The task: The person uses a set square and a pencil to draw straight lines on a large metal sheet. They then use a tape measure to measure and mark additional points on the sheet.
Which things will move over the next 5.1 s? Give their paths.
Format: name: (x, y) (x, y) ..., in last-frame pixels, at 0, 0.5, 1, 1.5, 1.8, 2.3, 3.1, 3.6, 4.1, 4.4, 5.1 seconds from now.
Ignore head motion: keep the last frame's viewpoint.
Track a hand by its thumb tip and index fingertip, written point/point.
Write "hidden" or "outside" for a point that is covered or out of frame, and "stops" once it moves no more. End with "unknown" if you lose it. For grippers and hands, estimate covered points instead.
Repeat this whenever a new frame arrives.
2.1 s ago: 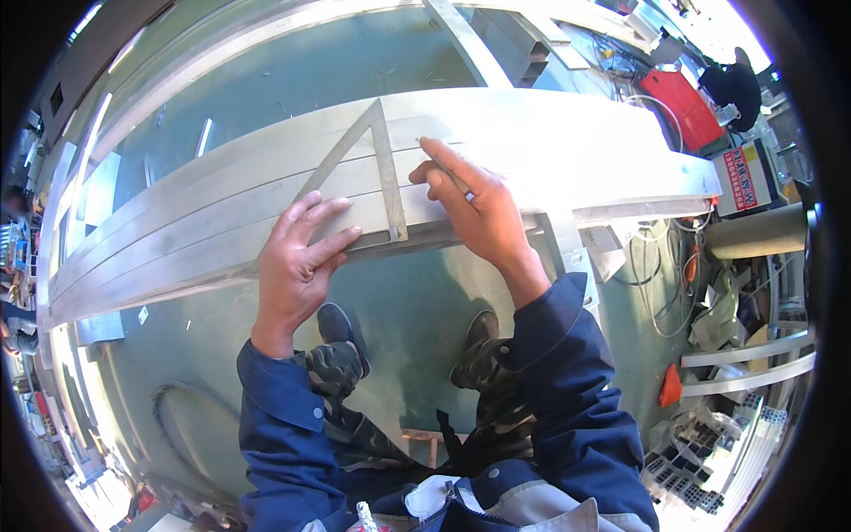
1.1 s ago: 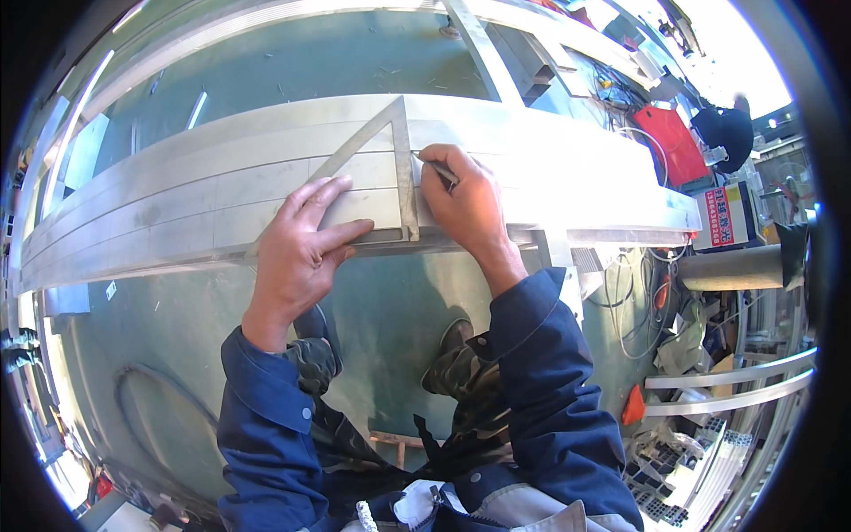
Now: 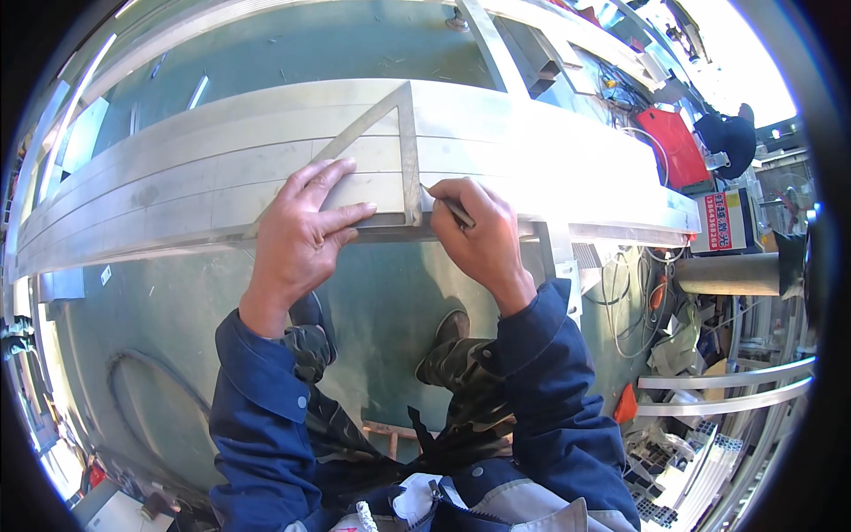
metal triangular set square: (410, 154) (408, 154) (468, 158) (491, 164) (491, 163) (491, 163) (489, 165) (490, 159) stops
pencil: (453, 209) (513, 224) (530, 191) (533, 193) (531, 190) (531, 191) (542, 181) (514, 163) (520, 180) (525, 196) (581, 249)
left hand: (344, 237)/(369, 205) (341, 232)/(369, 202) (401, 228)/(435, 207) (418, 224)/(451, 205) (418, 224)/(452, 205) (419, 223)/(454, 205) (424, 227)/(457, 208) (430, 232)/(460, 209) (430, 229)/(460, 208) (430, 227)/(461, 206) (422, 226)/(456, 207)
right hand: (437, 205)/(439, 194) (492, 215)/(493, 197) (494, 234)/(526, 172) (493, 235)/(532, 170) (492, 230)/(531, 168) (493, 228)/(529, 169) (520, 167)/(526, 145) (507, 164)/(507, 151) (509, 175)/(509, 162) (516, 193)/(514, 182) (563, 235)/(568, 213)

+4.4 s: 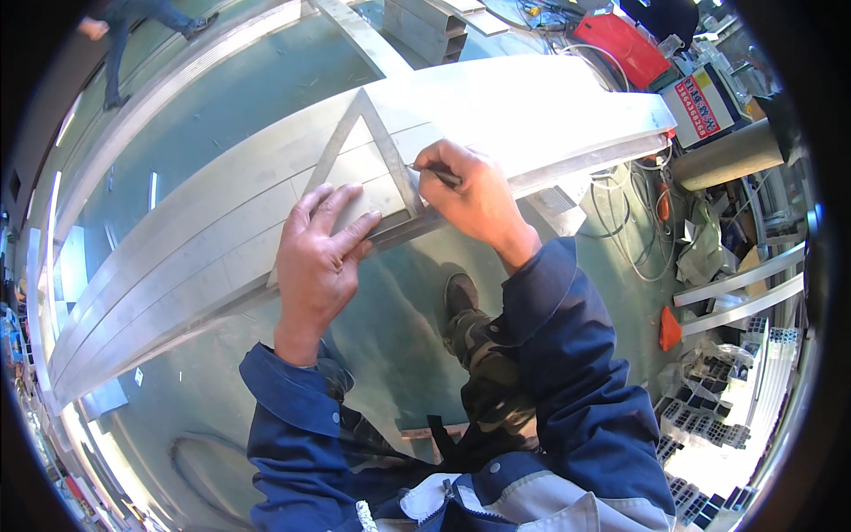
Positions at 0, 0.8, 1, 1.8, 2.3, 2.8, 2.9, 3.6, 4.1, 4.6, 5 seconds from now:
metal triangular set square: (390, 154) (386, 152) (384, 156) (467, 132) (469, 128) (465, 132) (466, 132) (465, 133) (463, 133) (492, 127) (532, 118)
pencil: (439, 174) (522, 204) (531, 191) (516, 162) (523, 169) (501, 117) (495, 118) (500, 131) (539, 185) (565, 175) (575, 165)
left hand: (357, 245)/(375, 214) (349, 246)/(370, 216) (354, 246)/(375, 219) (426, 213)/(449, 187) (427, 212)/(451, 184) (426, 216)/(451, 187) (427, 217)/(451, 188) (426, 216)/(452, 186) (424, 213)/(449, 185) (458, 202)/(479, 178) (506, 180)/(521, 160)
right hand: (428, 175)/(422, 165) (493, 198)/(491, 172) (505, 203)/(511, 162) (488, 200)/(500, 145) (496, 187)/(507, 134) (489, 115)/(481, 108) (483, 119)/(476, 110) (488, 135)/(479, 127) (526, 180)/(519, 171) (535, 179)/(553, 142) (542, 172)/(567, 131)

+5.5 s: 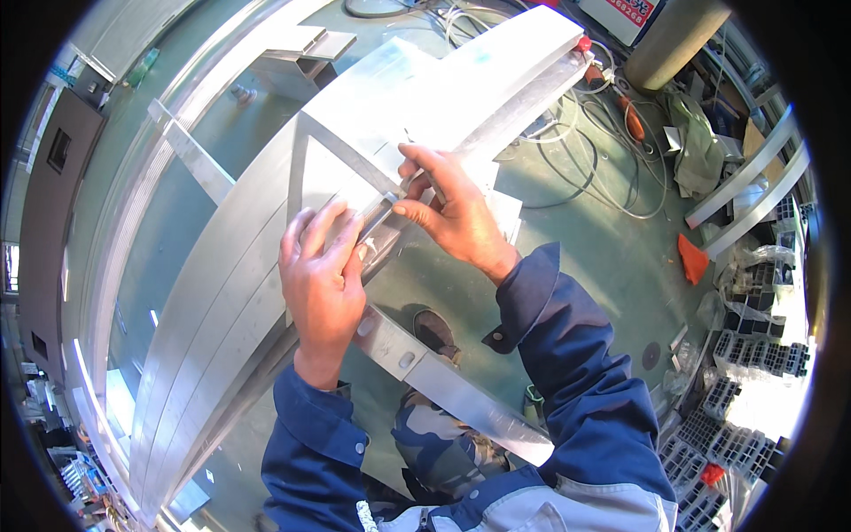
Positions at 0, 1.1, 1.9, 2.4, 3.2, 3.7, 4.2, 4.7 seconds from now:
metal triangular set square: (352, 160) (351, 158) (356, 155) (353, 155) (352, 154) (369, 154) (416, 121) (418, 119)
pencil: (425, 170) (426, 170) (379, 129) (382, 133) (477, 166) (493, 181) (503, 173) (499, 171)
left hand: (353, 250)/(358, 215) (354, 251)/(359, 218) (359, 251)/(364, 217) (363, 248)/(367, 217) (362, 241)/(366, 213) (375, 250)/(381, 215) (421, 213)/(429, 176) (424, 211)/(434, 179)
right hand: (396, 213)/(399, 149) (396, 214)/(396, 150) (368, 138)/(365, 128) (368, 142)/(366, 133) (451, 163)/(442, 147) (438, 189)/(473, 140) (460, 168)/(492, 140) (458, 170)/(483, 138)

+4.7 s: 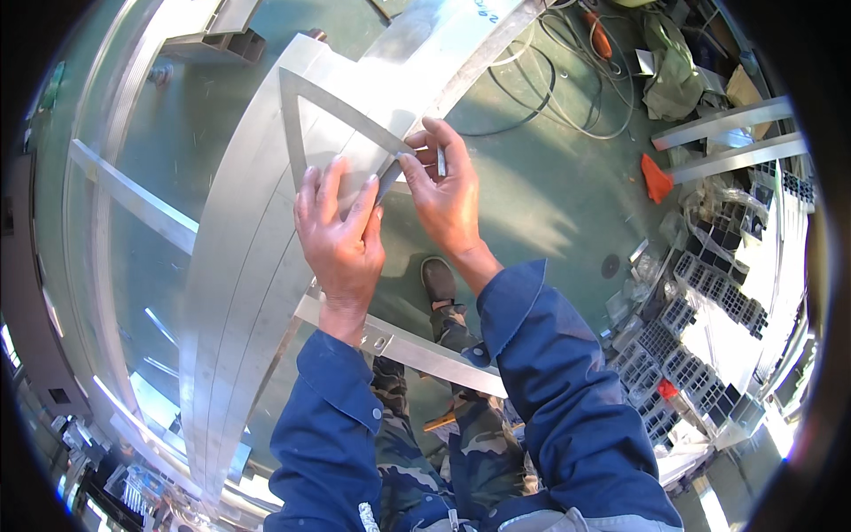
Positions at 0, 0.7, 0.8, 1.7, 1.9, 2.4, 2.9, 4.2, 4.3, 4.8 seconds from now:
metal triangular set square: (348, 114) (345, 122) (345, 121) (336, 114) (335, 113) (349, 113) (349, 113) (392, 56) stops
pencil: (440, 157) (444, 158) (445, 159) (384, 112) (380, 112) (425, 127) (471, 152) (476, 115) stops
left hand: (371, 211)/(375, 182) (370, 219)/(366, 182) (370, 220)/(366, 182) (379, 220)/(370, 182) (380, 219)/(371, 183) (380, 212)/(372, 176) (374, 208)/(370, 173) (416, 142)/(421, 108) stops
right hand: (398, 161)/(422, 120) (400, 170)/(420, 124) (400, 172)/(421, 124) (367, 115)/(364, 102) (364, 115)/(361, 102) (407, 128)/(401, 120) (456, 150)/(450, 134) (442, 101)/(436, 117) (442, 103)/(437, 120) (442, 103)/(441, 123)

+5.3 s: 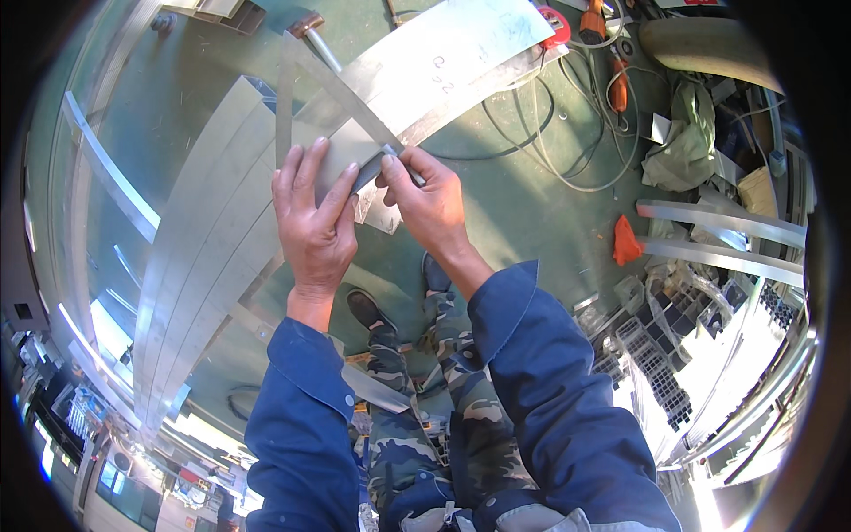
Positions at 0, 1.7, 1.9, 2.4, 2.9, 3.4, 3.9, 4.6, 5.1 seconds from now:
metal triangular set square: (343, 93) (346, 87) (350, 90) (353, 91) (353, 87) (361, 93) (344, 110) (416, 45) (415, 42)
pencil: (414, 176) (392, 92) (409, 105) (442, 141) (466, 202) (487, 250) (456, 207) (491, 118) (495, 116)
left hand: (346, 195)/(355, 166) (358, 200)/(366, 172) (359, 200)/(367, 171) (353, 199)/(365, 168) (360, 196)/(368, 167) (364, 195)/(373, 168) (353, 204)/(359, 175) (419, 151)/(435, 113) (425, 152)/(440, 113)
right hand: (383, 160)/(381, 176) (370, 91)/(365, 80) (389, 105)/(384, 95) (425, 141)/(417, 132) (448, 203)/(444, 191) (468, 247)/(464, 231) (441, 198)/(441, 198) (462, 105)/(463, 131) (465, 103)/(463, 130)

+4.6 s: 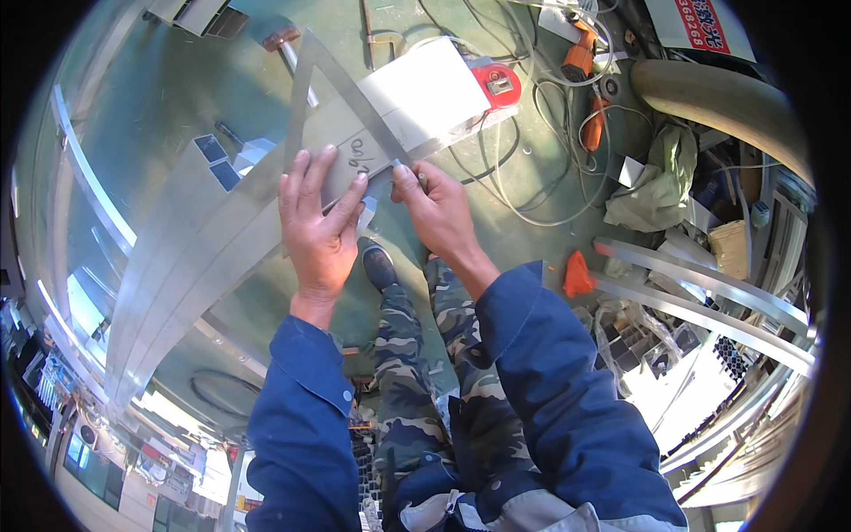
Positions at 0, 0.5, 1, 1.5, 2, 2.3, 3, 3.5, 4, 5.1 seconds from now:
pencil: (422, 180) (424, 179) hidden hidden hidden (476, 138) (405, 99) (414, 108) (466, 174) (500, 190)
right hand: (393, 168)/(395, 188) (395, 166)/(393, 190) (397, 166)/(394, 190) (397, 168)/(391, 190) (417, 165)/(410, 176) (488, 120)/(461, 122) (389, 102)/(387, 84) (400, 112)/(395, 97) (444, 175)/(438, 165) (481, 189)/(474, 165)

